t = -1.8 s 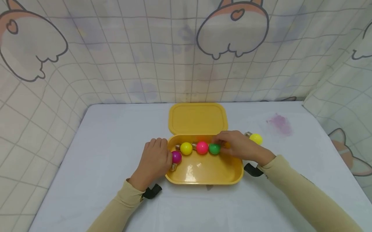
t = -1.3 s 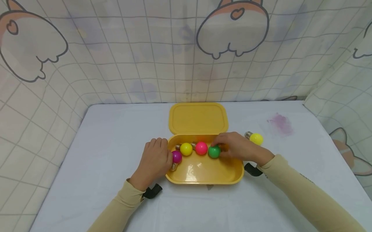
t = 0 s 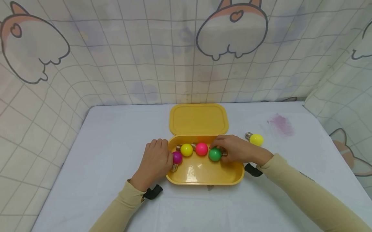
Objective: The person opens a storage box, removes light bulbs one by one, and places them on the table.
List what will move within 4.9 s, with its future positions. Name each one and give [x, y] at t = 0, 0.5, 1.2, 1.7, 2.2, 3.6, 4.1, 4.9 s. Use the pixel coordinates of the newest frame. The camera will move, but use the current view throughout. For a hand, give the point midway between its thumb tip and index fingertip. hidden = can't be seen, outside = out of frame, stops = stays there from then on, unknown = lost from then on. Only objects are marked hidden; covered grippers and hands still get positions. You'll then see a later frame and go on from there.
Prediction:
green light bulb: [215, 155] [218, 153] [224, 148] [232, 144] [244, 136] [267, 128] [267, 130] [263, 131]
right hand: [214, 153] [218, 152] [225, 147] [232, 143] [243, 137] [265, 130] [265, 132] [262, 132]

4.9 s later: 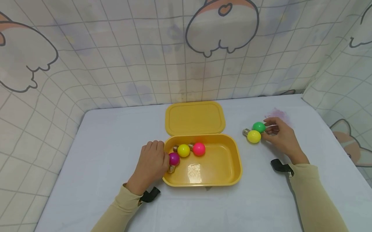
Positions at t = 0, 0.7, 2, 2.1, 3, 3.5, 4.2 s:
right hand: [260, 128] [264, 125] [222, 133] [219, 134] [195, 142] [192, 148] [193, 150]

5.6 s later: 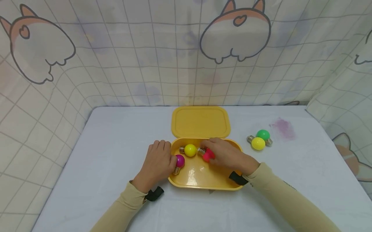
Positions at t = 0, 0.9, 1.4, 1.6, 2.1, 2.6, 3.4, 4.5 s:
pink light bulb: [208, 155] [208, 156] [210, 158] [211, 158] [216, 156] [226, 152] [251, 140] [270, 132]
right hand: [202, 153] [203, 155] [205, 156] [207, 157] [214, 155] [225, 151] [249, 138] [268, 129]

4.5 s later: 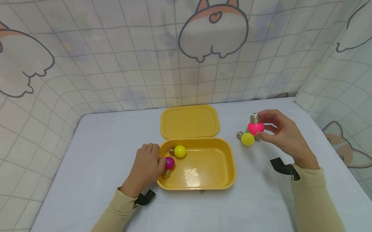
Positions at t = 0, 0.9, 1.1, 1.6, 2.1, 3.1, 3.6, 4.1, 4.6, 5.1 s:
pink light bulb: [256, 128] [267, 129] [268, 130] [269, 136] [269, 140] [268, 138] stops
right hand: [254, 124] [263, 124] [263, 125] [263, 131] [262, 135] [262, 134] [264, 126] [239, 123] [204, 133] [185, 143]

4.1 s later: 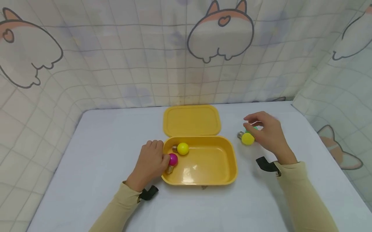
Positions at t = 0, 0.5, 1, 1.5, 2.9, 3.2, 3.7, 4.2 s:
yellow light bulb: [183, 148] [183, 148] [183, 148] [183, 148] [184, 155] [185, 155] [190, 154] [198, 151]
right hand: [242, 122] [209, 131] [190, 140] [181, 146] [180, 152] [180, 153] [184, 153] [193, 150]

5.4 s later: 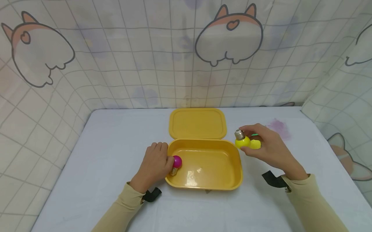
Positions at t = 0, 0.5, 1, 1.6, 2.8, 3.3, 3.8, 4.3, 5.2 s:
yellow light bulb: [242, 141] [260, 139] [269, 138] [277, 138] [290, 143] [289, 147] [288, 147] [287, 147] [285, 142]
right hand: [239, 139] [256, 136] [264, 134] [273, 133] [282, 139] [280, 142] [279, 143] [278, 143] [267, 133]

